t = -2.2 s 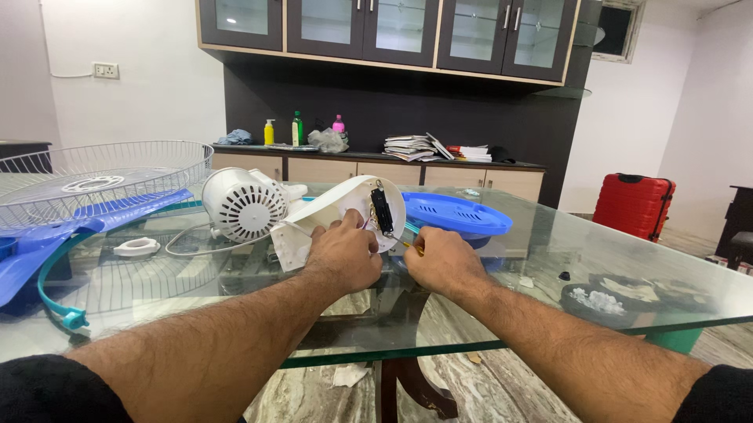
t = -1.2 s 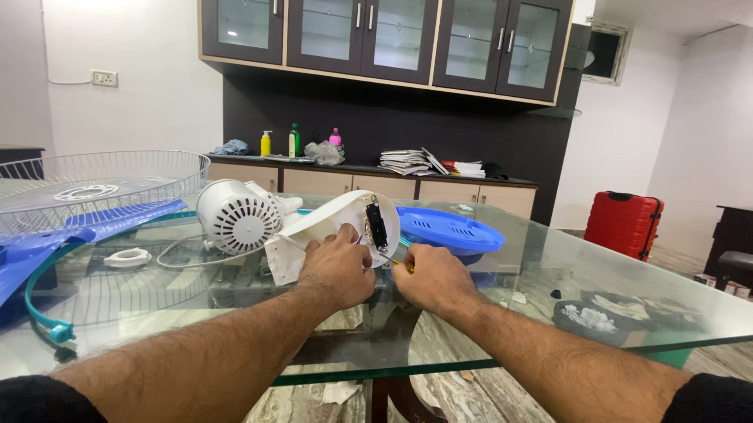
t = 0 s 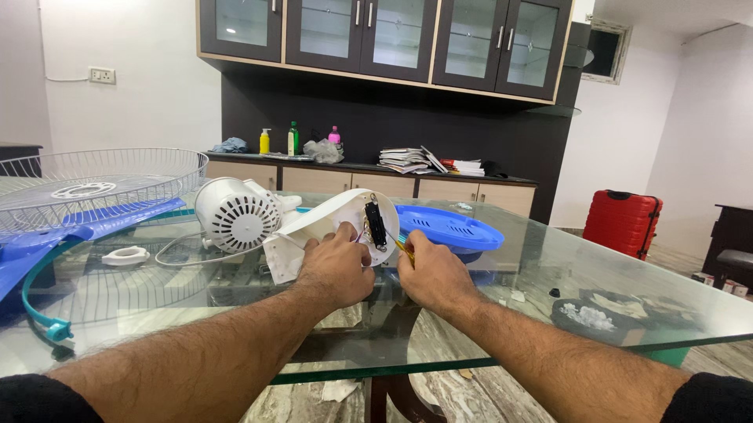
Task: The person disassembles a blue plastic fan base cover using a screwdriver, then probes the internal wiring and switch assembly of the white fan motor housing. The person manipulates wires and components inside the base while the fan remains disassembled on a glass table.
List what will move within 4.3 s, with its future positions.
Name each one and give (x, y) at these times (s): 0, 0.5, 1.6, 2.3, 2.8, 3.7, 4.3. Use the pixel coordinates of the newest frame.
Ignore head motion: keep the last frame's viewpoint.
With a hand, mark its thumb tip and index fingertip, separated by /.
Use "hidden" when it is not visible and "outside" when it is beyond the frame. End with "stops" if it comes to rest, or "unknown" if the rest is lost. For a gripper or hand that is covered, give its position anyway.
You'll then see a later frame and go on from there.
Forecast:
yellow-handled screwdriver: (402, 247) (397, 253) (399, 257) (402, 261) stops
right hand: (404, 257)/(411, 256) (396, 255)/(399, 255) (405, 262)/(413, 268) (408, 262)/(414, 275) (406, 266)/(416, 266) stops

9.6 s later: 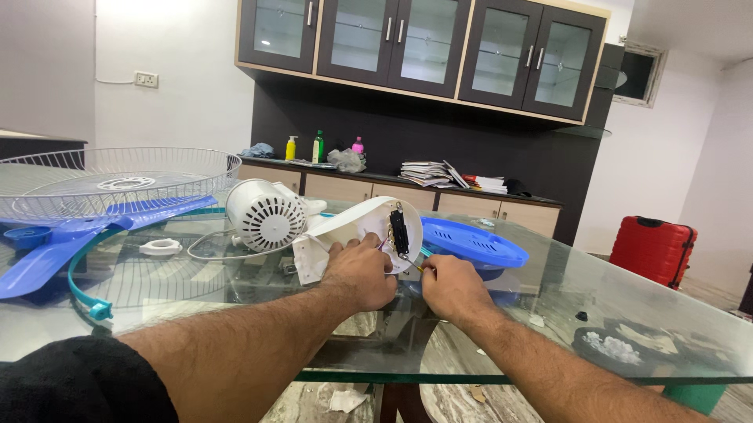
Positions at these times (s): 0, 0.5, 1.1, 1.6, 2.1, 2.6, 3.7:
yellow-handled screwdriver: (424, 270) (423, 271) (428, 273) (426, 252) (411, 256) stops
left hand: (390, 285)/(385, 274) (390, 286)/(385, 275) (390, 285)/(385, 274) (393, 285)/(389, 273) (392, 285)/(388, 275) (394, 284)/(390, 275) (392, 266)/(392, 257)
right hand: (428, 271)/(424, 268) (427, 271)/(426, 274) (424, 278)/(429, 271) (411, 260)/(425, 253) (406, 262)/(416, 252) (410, 265)/(418, 255) (400, 260)/(405, 274)

